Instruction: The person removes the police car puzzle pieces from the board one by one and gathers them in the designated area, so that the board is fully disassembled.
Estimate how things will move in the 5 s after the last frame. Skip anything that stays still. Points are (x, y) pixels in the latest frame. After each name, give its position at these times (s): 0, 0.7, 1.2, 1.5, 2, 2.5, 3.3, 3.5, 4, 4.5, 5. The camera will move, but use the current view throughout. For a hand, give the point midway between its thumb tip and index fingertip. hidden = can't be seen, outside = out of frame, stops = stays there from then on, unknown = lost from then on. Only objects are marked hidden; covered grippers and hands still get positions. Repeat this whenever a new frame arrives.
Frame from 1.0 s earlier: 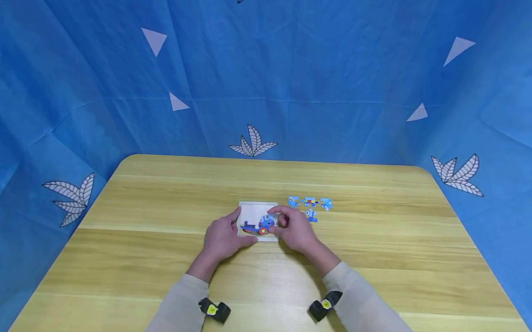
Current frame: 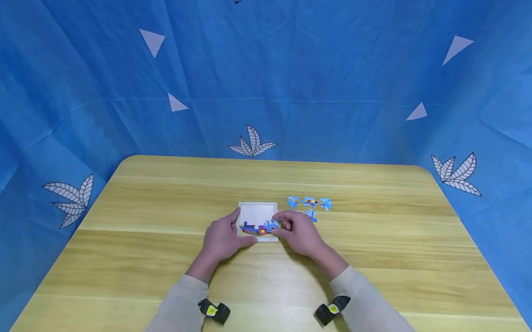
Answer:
light blue puzzle piece: (271, 225) (292, 230) (310, 229) (321, 225) (327, 218) stops
right hand: (273, 224) (295, 230) (314, 228) (324, 225) (329, 218) (329, 217) (318, 224) (309, 225) (283, 223) (262, 220) (252, 219)

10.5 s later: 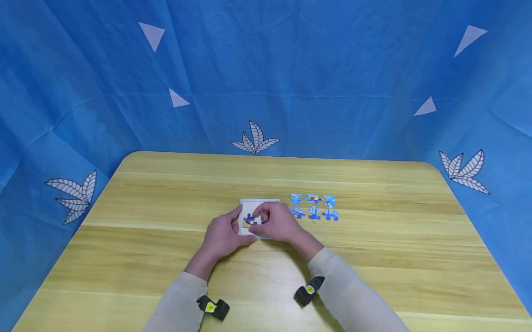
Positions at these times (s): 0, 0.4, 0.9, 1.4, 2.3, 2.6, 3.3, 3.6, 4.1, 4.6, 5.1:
dark blue corner puzzle piece: (249, 220) (250, 217) (266, 222) (284, 226) (297, 229) (296, 229) hidden hidden hidden hidden hidden
right hand: (253, 223) (254, 221) (269, 225) (287, 229) (300, 231) (299, 231) (277, 225) (270, 224) (266, 225) stops

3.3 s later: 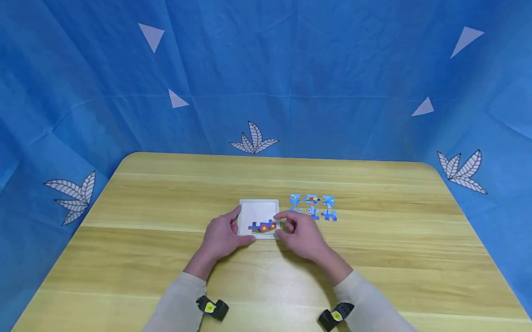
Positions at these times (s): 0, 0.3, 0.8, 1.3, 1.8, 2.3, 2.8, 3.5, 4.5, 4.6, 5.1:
blue edge puzzle piece with orange circle: (260, 228) (260, 228) (259, 228) (259, 228) (259, 228) (259, 228) (259, 228) (260, 229) (286, 229) (290, 229) (305, 230)
right hand: (276, 226) (269, 224) (265, 226) (266, 228) (268, 228) (268, 228) (264, 229) (262, 231) (289, 230) (292, 230) (307, 230)

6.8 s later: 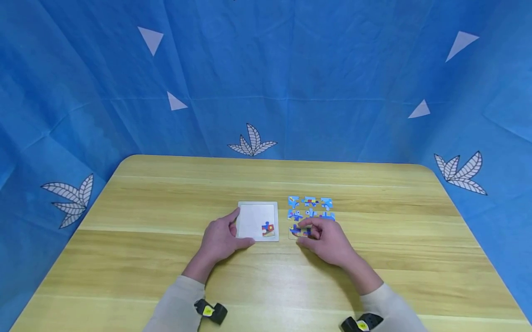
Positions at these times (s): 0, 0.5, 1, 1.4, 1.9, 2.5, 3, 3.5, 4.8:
blue corner puzzle piece with orange circle: (268, 229) (268, 229) (268, 228) (267, 226) (267, 225) (267, 226) (283, 227) (304, 228) hidden
right hand: (299, 233) (279, 231) (272, 230) (269, 228) (269, 228) (271, 228) (287, 230) (308, 231) unknown

